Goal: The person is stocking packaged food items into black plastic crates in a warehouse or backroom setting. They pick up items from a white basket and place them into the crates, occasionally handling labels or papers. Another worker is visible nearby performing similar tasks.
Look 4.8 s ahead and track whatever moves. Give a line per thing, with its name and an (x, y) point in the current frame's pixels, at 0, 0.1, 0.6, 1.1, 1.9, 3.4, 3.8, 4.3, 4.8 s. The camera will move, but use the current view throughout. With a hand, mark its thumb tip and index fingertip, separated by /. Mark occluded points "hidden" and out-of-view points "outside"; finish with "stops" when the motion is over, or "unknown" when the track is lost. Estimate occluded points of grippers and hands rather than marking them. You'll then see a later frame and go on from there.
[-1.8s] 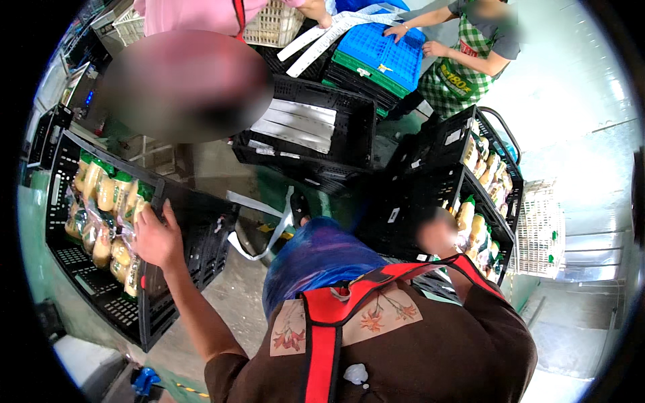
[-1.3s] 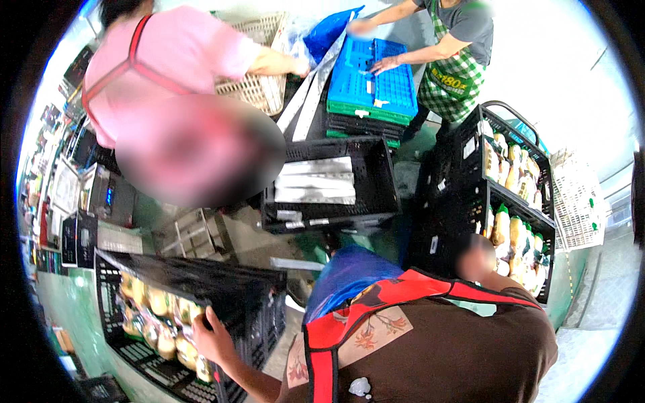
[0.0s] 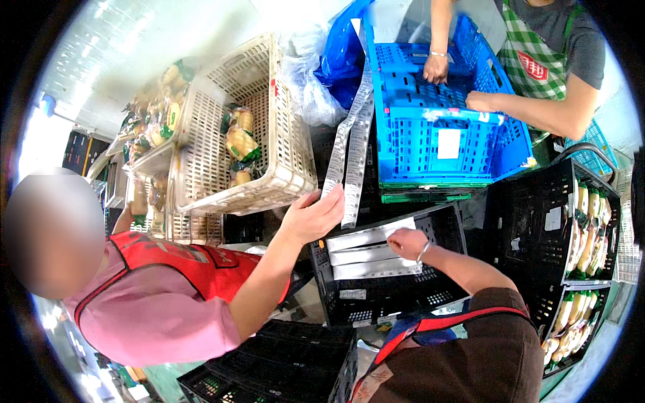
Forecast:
green folding crate: (423, 191) (423, 191) (423, 191) (423, 191) (390, 168) (449, 177) (443, 246) (446, 252) (417, 249)
left hand: (327, 208)/(332, 190) (340, 182)/(349, 166) (338, 168)/(341, 159) (359, 149)/(358, 137) (253, 16)/(242, 6) outside (363, 378)/(339, 366) (412, 311)/(401, 299) (386, 343)/(377, 325)
right hand: (392, 240)/(393, 239) (391, 241)/(390, 238) (362, 239)/(361, 232) (377, 219)/(379, 212) (394, 217)/(396, 189) (434, 258)/(433, 249) (409, 330)/(406, 323) (407, 331)/(402, 329) (439, 255)/(446, 237)

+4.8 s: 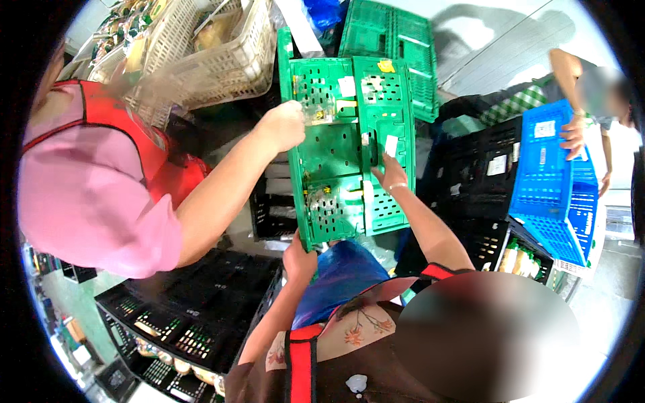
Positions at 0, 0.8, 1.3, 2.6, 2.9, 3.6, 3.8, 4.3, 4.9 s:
green folding crate: (351, 149) (297, 196) (319, 190) (321, 204) (318, 215) (315, 221) (309, 220) (319, 215) (326, 220)
left hand: (309, 250)/(300, 227) (254, 277)/(250, 272) (292, 233)/(280, 210) (344, 298)/(327, 299) (342, 301)/(326, 301) (260, 253)/(253, 251) (257, 253)/(256, 253) (267, 236)/(265, 231) (261, 240)/(257, 235)
right hand: (373, 168)/(381, 152) (347, 200)/(350, 197) (387, 182)/(394, 155) (386, 134)/(398, 126) (380, 138)/(394, 124) (309, 308)/(319, 289) (313, 303)/(322, 292) (323, 293)/(324, 283) (322, 293)/(318, 280)

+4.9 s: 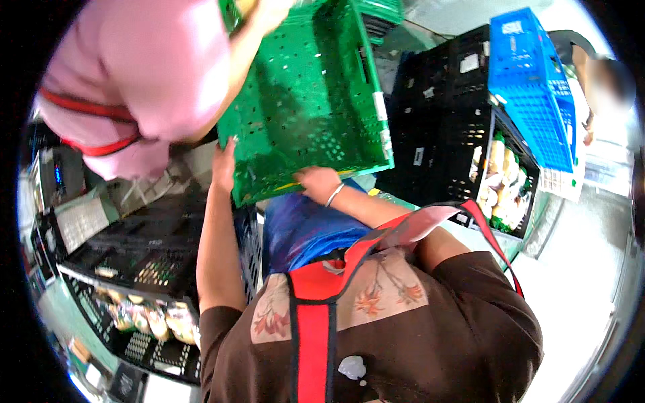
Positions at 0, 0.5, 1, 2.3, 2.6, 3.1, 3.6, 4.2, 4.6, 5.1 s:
green folding crate: (302, 101) (289, 85) (286, 94) (269, 95) (268, 100) (266, 99) (267, 97) (267, 94) (267, 93) (275, 79)
left hand: (231, 136)/(226, 139) (232, 149)/(219, 149) (236, 175)/(234, 183) (211, 109)/(187, 116) (211, 118)/(196, 127) (214, 114)/(203, 127) (212, 114)/(202, 127) (211, 113)/(200, 123) (210, 112)/(195, 123) (225, 84)/(189, 85)
right hand: (305, 194)/(299, 179) (361, 137)/(363, 118) (347, 66)/(352, 44) outside outside outside outside outside outside (344, 7)/outside

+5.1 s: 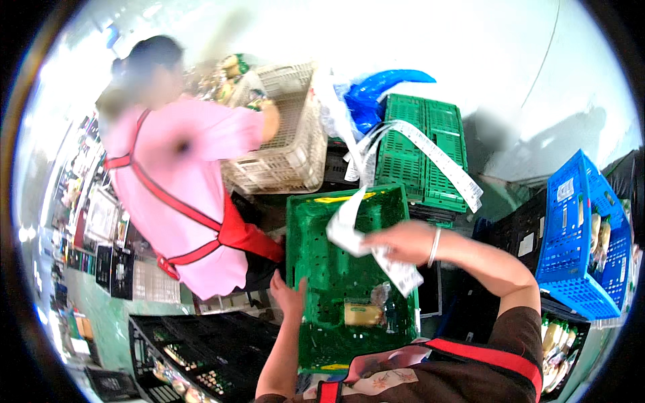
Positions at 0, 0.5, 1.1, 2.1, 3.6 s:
long white label strip: (348, 222) outside hidden outside (310, 390)
left hand: (304, 281)/(276, 271) outside/(297, 393) unknown
right hand: (390, 256)/(361, 241) outside unknown

